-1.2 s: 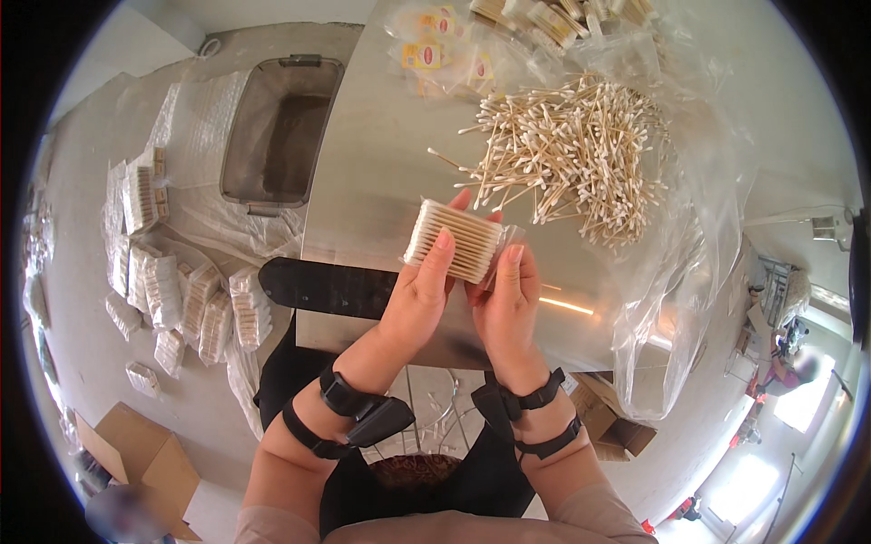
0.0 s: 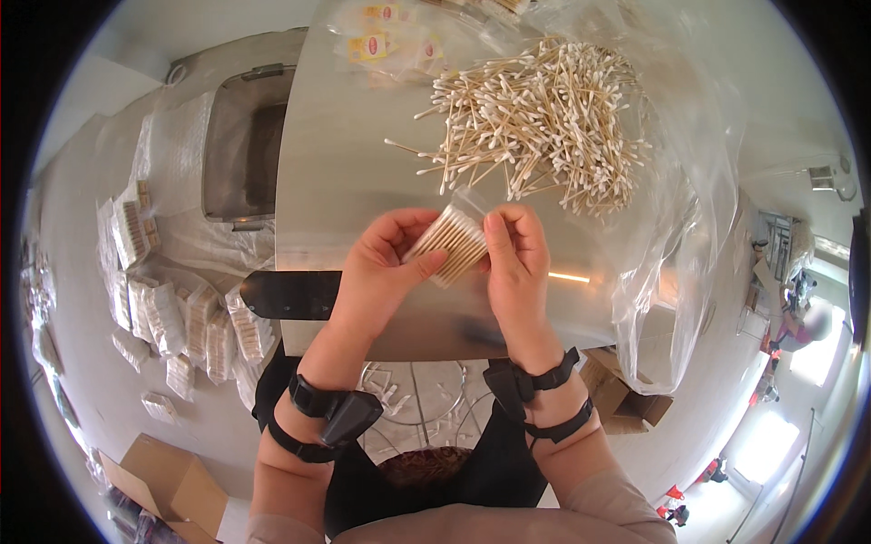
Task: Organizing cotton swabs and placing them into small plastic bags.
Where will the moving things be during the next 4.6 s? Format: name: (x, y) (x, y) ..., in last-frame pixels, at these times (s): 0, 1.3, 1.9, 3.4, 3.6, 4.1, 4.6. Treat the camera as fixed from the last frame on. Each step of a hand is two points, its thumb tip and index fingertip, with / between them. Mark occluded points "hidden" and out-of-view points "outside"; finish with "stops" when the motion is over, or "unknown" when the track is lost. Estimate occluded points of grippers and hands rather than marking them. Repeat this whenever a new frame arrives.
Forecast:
small clear plastic bag of cotton swabs: (450, 243) (445, 258) (444, 257) (437, 264) stops
left hand: (440, 247)/(433, 215) (435, 261)/(422, 228) (435, 262)/(426, 229) (438, 275)/(424, 225) (438, 275)/(426, 225) (440, 274)/(425, 224) (450, 278)/(432, 223)
right hand: (489, 218)/(484, 223) (453, 259)/(461, 235) (452, 257)/(459, 236) (457, 268)/(453, 242) (457, 268)/(453, 242) (460, 266)/(455, 244) (462, 249)/(459, 245)

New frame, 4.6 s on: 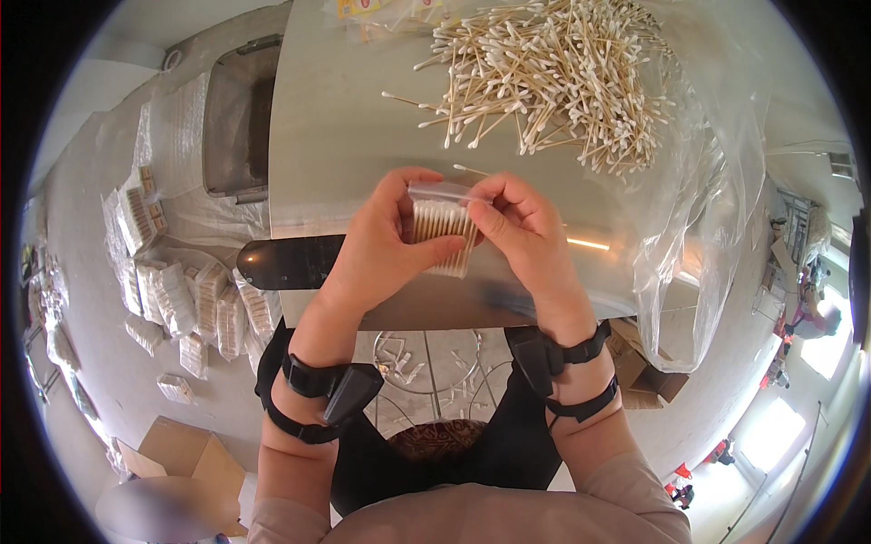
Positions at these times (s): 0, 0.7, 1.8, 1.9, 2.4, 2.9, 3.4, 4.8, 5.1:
small clear plastic bag of cotton swabs: (442, 231) (459, 222) (471, 209) (476, 221) (477, 216) (485, 197) (489, 192) (429, 207) (442, 216)
left hand: (459, 240)/(438, 181) (464, 258)/(450, 197) (458, 241)/(448, 180) (459, 248)/(454, 186) (464, 245)/(457, 186) (464, 243)/(453, 172) (472, 236)/(465, 171) (441, 224)/(418, 134) (459, 237)/(418, 135)
right hand: (470, 207)/(467, 204) (489, 191)/(494, 205) (541, 179)/(521, 210) (525, 173)/(519, 216) (526, 174)/(520, 208) (537, 171)/(512, 201) (543, 162)/(515, 181) (477, 185)/(438, 182) (481, 183)/(443, 177)

